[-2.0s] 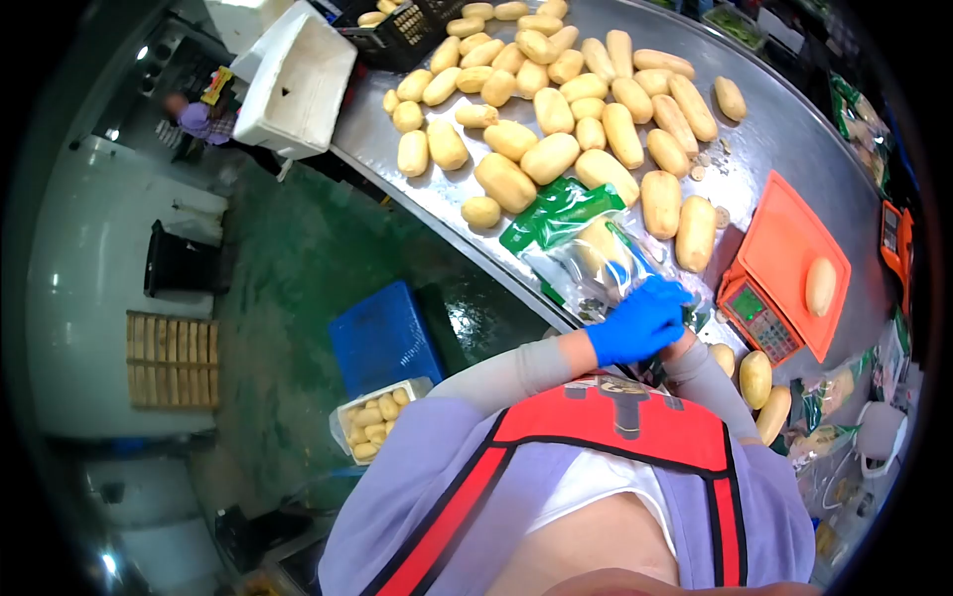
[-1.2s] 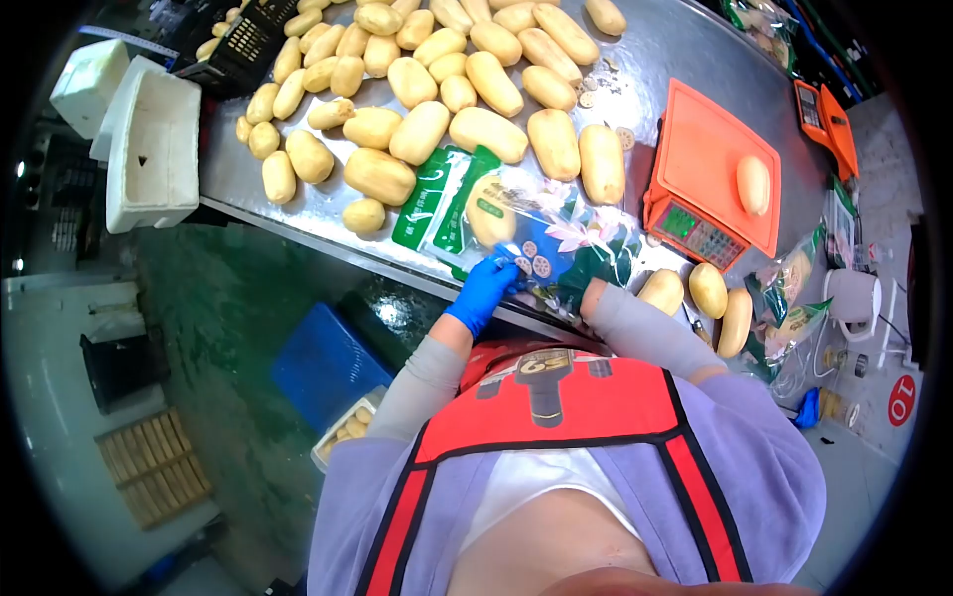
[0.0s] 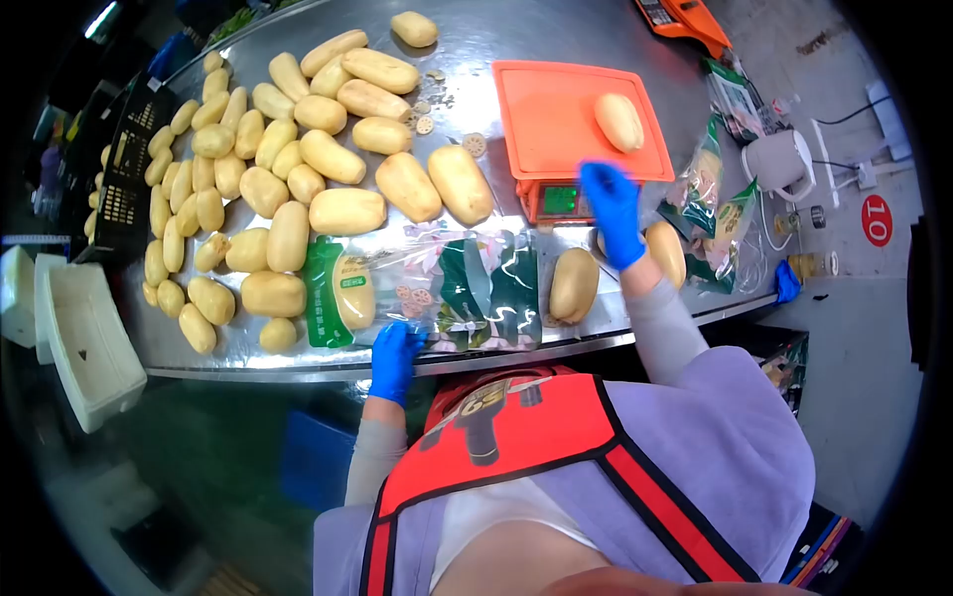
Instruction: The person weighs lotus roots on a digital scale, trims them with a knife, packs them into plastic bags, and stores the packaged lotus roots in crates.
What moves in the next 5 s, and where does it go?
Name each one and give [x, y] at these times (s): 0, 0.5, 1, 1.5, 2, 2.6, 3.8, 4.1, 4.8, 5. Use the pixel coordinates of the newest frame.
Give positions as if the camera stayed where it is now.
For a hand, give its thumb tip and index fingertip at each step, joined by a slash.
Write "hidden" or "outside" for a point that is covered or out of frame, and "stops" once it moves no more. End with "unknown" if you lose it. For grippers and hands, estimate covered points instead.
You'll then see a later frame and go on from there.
green printed plastic bag: [405, 292] [408, 290] [384, 298] [384, 298] [384, 298] [369, 303] [376, 293] [372, 294] [343, 285] [391, 294]
peeled lotus root: [353, 292] [353, 292] [353, 292] [353, 292] [353, 292] [353, 292] [353, 292] [353, 292] [317, 294] [368, 294]
peeled lotus root: [619, 122] [601, 152] [520, 240] [516, 288] [509, 306] [450, 319] [464, 317] [395, 302] hidden hidden
left hand: [401, 325]/[410, 328] [396, 320]/[409, 322] [474, 340]/[460, 309] [506, 288]/[484, 248] [489, 289]/[514, 277] [417, 348]/[427, 355] [420, 341]/[433, 342] [420, 343]/[434, 346] [362, 337]/[365, 331] [378, 354]/[403, 329]
right hand: [574, 184]/[578, 173] [632, 142]/[591, 140] [560, 201]/[514, 220] [552, 245]/[526, 248] [517, 342]/[495, 266] [457, 320]/[442, 283] [466, 331]/[456, 278] [416, 305]/[412, 304] [431, 309]/[428, 268] [472, 336]/[499, 252]

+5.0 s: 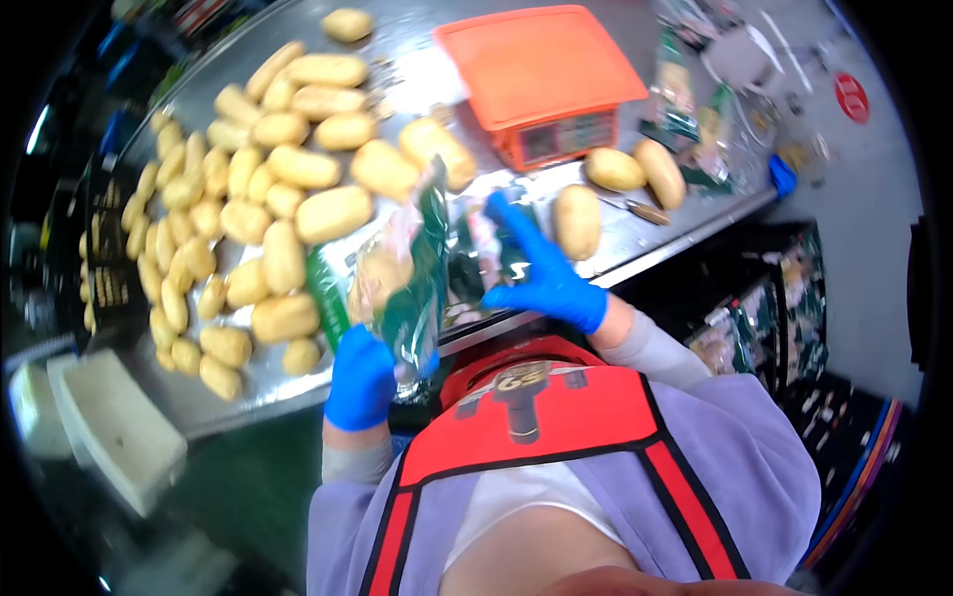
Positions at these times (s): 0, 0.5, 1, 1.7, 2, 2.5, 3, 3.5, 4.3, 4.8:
green printed plastic bag: [399, 276] [657, 307] [774, 453] [733, 442] [753, 415] [722, 344] [700, 320] [699, 318] [700, 348] [700, 348]
left hand: [402, 338]/[420, 307] [660, 329]/[672, 328] [719, 339]/[714, 342] [692, 336]/[696, 316] [681, 338]/[684, 319] [722, 370]/[733, 330] [714, 355]/[718, 323] [718, 352]/[717, 340] [750, 401]/[762, 377] [694, 334]/[694, 310]
right hand: [492, 296]/[495, 204] [696, 303]/[698, 286] [788, 471]/[790, 466] [757, 443]/[757, 444] [781, 421]/[780, 419] [747, 369]/[748, 361] [708, 396]/[725, 391] [739, 423]/[740, 425] [747, 443]/[747, 438] [724, 397]/[726, 400]

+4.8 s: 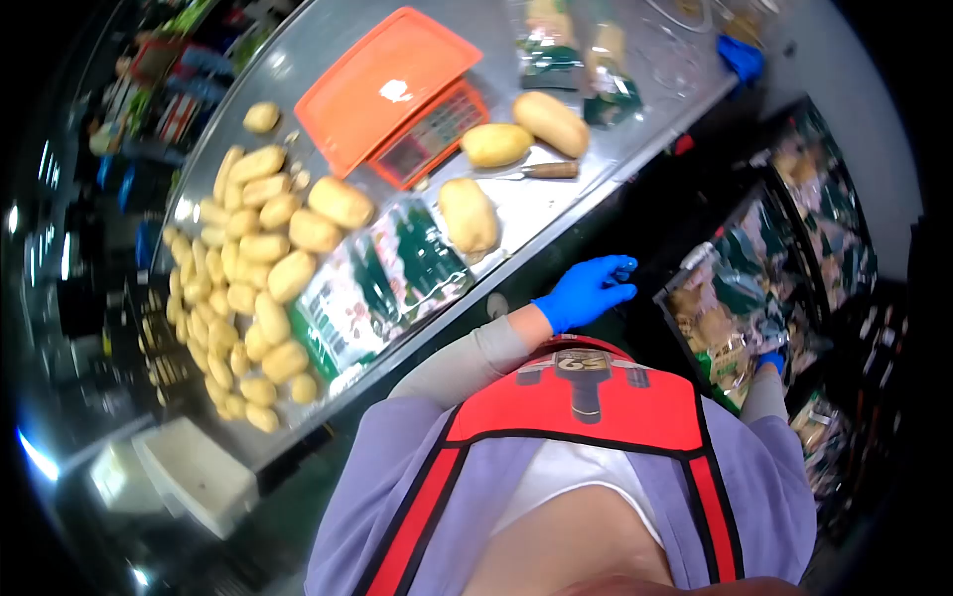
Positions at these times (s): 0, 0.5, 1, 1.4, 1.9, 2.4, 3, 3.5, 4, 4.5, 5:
large peeled lotus root: [468, 215] [468, 215] [451, 215] [309, 276] [297, 323] [309, 303] [334, 113] [364, 80] stops
lotus root with cut ends: hidden [239, 359] [239, 359] [239, 359] [239, 359] [239, 359] [242, 353] [215, 353] [311, 293] [400, 214] [409, 128]
left hand: [631, 294]/[631, 263] [365, 321]/[362, 309] [334, 326]/[330, 314] [306, 321]/[275, 280] [266, 328]/[267, 316] [261, 393]/[247, 397] [250, 359]/[228, 350] [215, 351]/[212, 349] [303, 297]/[309, 282] [247, 370]/[221, 369] [274, 364]/[262, 362]
right hand: [764, 341]/[770, 343] [739, 205]/[745, 207] [432, 233]/[456, 176] [313, 315]/[289, 242] [300, 353]/[274, 297] [302, 326]/[291, 273] [315, 129]/[323, 86] [357, 58]/[372, 30] [308, 307]/[308, 269] [397, 220]/[402, 194] [407, 145]/[421, 97]

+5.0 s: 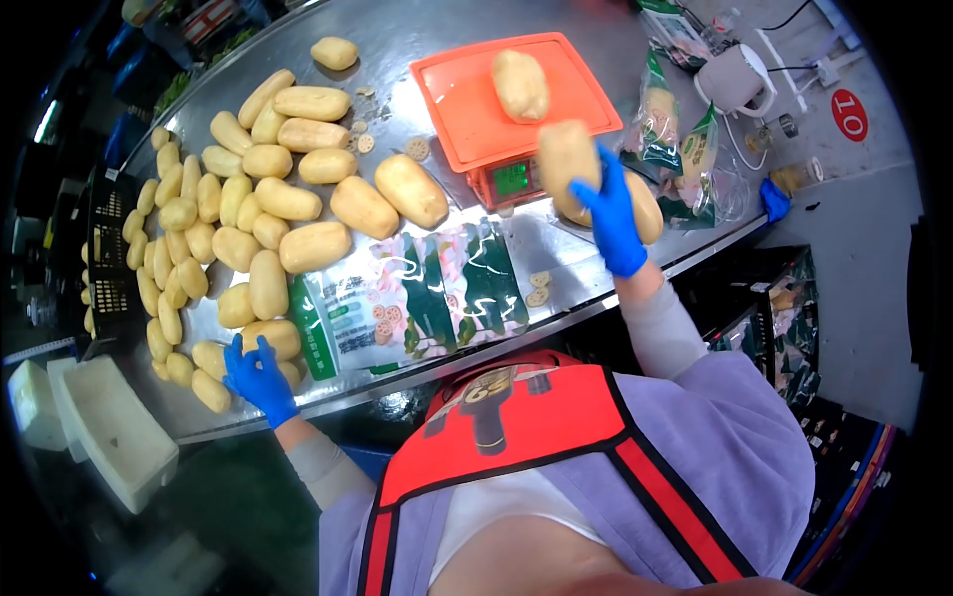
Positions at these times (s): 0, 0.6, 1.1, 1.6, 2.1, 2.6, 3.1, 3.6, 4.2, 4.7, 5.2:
lotus root with cut ends: [569, 167] [577, 129] [573, 84] [577, 81] [571, 82] [558, 177] [541, 249] [543, 281] [501, 280] [495, 278] [496, 290]
left hand: [267, 345]/[251, 338] [322, 330]/[288, 312] [347, 324]/[321, 307] [357, 333]/[332, 316] [421, 318]/[401, 296] [462, 296]/[432, 258] [576, 299]/[517, 227] [563, 336]/[523, 265] [473, 310]/[455, 243] [479, 325]/[446, 247] [512, 325]/[465, 261]
right hand: [571, 185]/[588, 144] [577, 175]/[605, 99] [575, 85]/[590, 72] [636, 81]/[624, 78] [570, 102]/[592, 66] [618, 198]/[564, 157] [597, 219]/[503, 228] [585, 231]/[490, 252] [537, 316]/[515, 254] [525, 326]/[505, 221] [522, 327]/[492, 244]

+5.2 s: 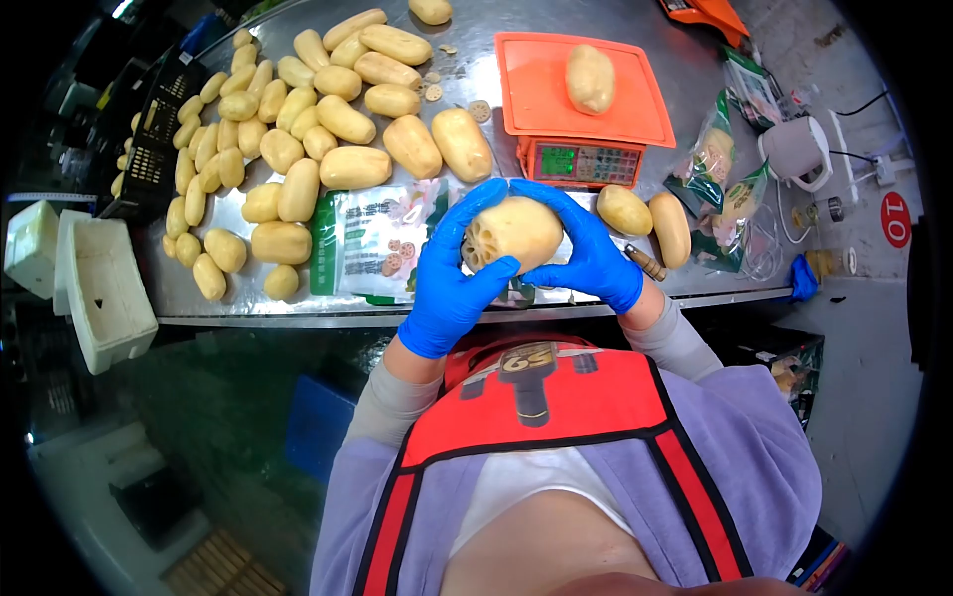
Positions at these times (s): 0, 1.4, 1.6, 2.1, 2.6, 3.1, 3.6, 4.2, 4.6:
lotus root with cut ends: [512, 237] [513, 209] [485, 207] [337, 265] [83, 160] hidden hidden hidden hidden
short round lotus root: [188, 249] [188, 249] [188, 249] [188, 249] [188, 249] [188, 249] [188, 246] [238, 196] [236, 208]
oblong peeled lotus root: [225, 249] [225, 249] [225, 249] [225, 249] [225, 249] [225, 249] [225, 249] [247, 260] [249, 265]
left hand: [517, 262]/[491, 190] [519, 216]/[504, 185] [510, 225]/[500, 206] [304, 268]/[325, 247] [153, 156]/[161, 152] [227, 204]/[220, 203] [201, 240]/[176, 257] [245, 208]/[226, 193] [209, 195]/[186, 189]
right hand: [526, 276]/[521, 189] [535, 227]/[514, 205] [530, 214]/[509, 213] [482, 238]/[471, 238] [476, 234]/[471, 232] [475, 227]/[473, 234] stops

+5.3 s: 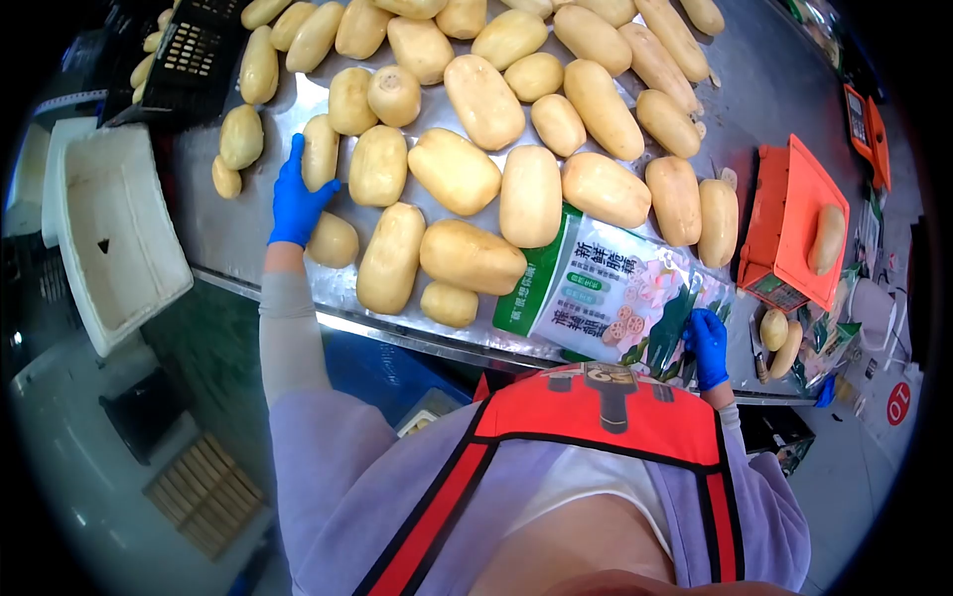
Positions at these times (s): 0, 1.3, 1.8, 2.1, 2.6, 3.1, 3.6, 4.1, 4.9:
small peeled lotus root: [533, 76] [533, 76] [545, 67] [550, 58] [685, 227] [749, 349] [828, 255] [833, 260] [803, 327]
left hand: [335, 184]/[298, 136] [568, 139]/[555, 100] [564, 93]/[537, 47] [550, 44]/[544, 55] [682, 221]/[697, 215] [738, 328]/[733, 340] [684, 327]/[680, 324] [663, 335]/[654, 314] [652, 330]/[642, 322]
right hand: [694, 315]/[688, 318] [691, 317]/[684, 317] [690, 318]/[686, 313] [689, 319]/[685, 312] [711, 333]/[707, 317] [768, 376]/[763, 327] [845, 245]/[844, 235] [841, 300]/[842, 287] [796, 344]/[820, 322]

